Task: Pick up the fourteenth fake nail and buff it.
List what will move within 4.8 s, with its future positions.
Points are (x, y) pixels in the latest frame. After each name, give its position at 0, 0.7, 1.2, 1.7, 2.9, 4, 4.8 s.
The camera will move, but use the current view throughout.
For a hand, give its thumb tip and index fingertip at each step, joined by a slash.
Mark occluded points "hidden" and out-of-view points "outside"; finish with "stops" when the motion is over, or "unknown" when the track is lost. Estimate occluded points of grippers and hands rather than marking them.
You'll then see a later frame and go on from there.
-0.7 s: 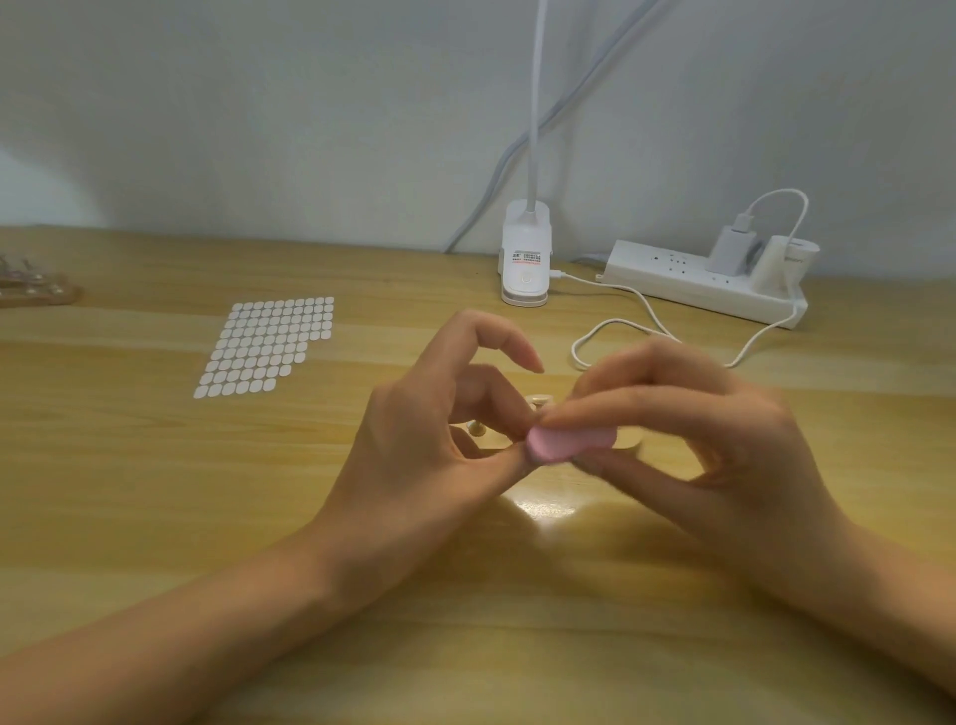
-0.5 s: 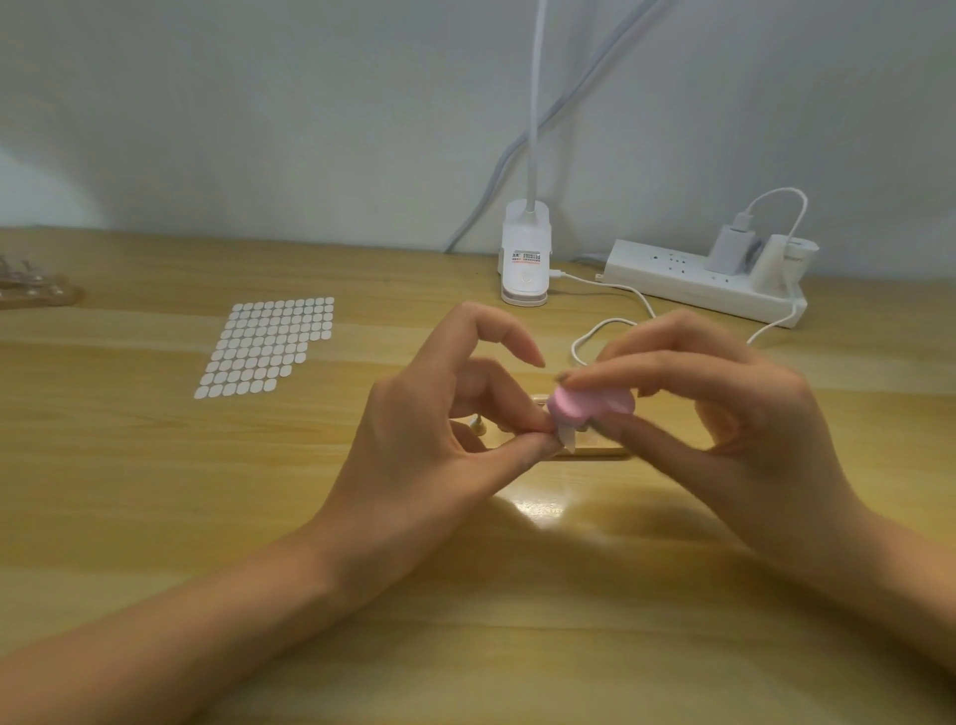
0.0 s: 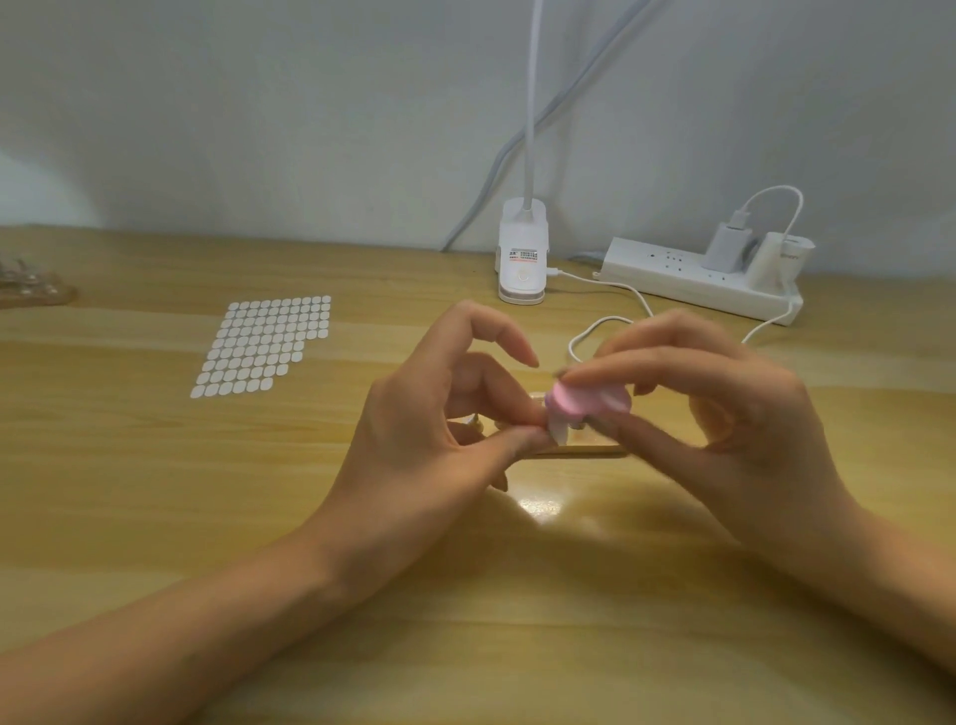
pink oval nail buffer: (587, 399) (582, 404) (587, 391) (582, 403) (570, 436) (578, 408) (556, 457)
right hand: (582, 414)/(564, 382) (580, 422)/(564, 381) (580, 410)/(569, 371) (585, 419)/(569, 379) (579, 436)/(558, 395) (586, 416)/(563, 385) (565, 444)/(545, 416)

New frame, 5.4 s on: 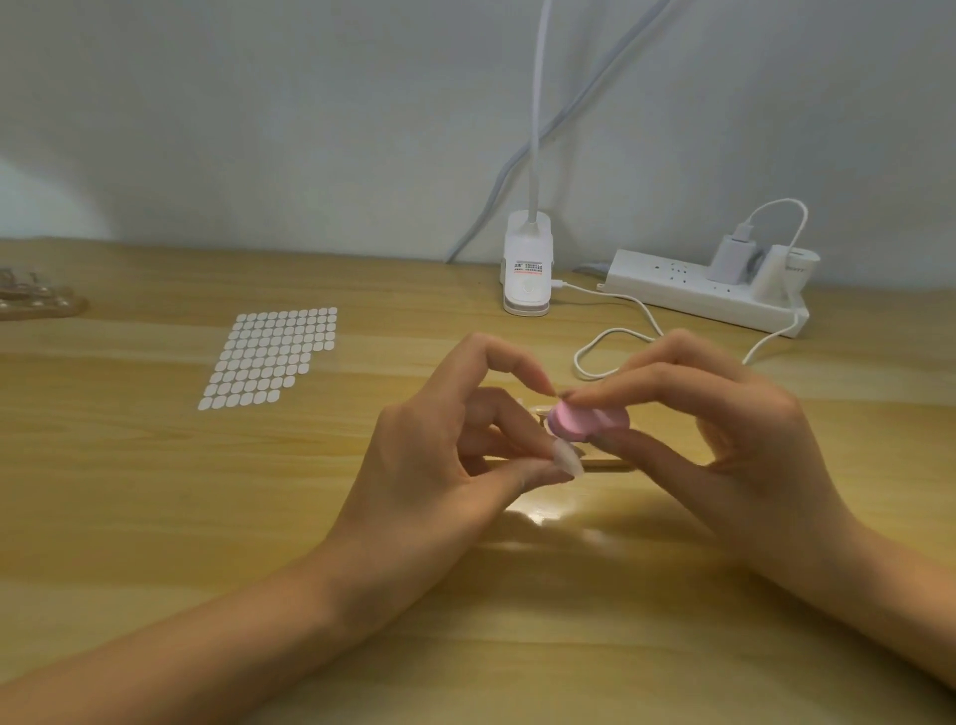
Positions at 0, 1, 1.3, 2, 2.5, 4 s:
pink oval nail buffer: (589, 419) (570, 456) (584, 432) (578, 453) (594, 427) (711, 417)
pale fake nail: (568, 457) (569, 460) (569, 461) (571, 457) (572, 455) (665, 402)
left hand: (581, 463)/(548, 386) (575, 459)/(514, 407) (559, 461)/(512, 407) (565, 455)/(519, 409) (579, 450)/(517, 406) (622, 348)/(594, 270)
right hand: (595, 433)/(574, 397) (577, 444)/(557, 420) (585, 430)/(571, 406) (579, 446)/(565, 415) (594, 420)/(580, 390) (648, 444)/(630, 394)

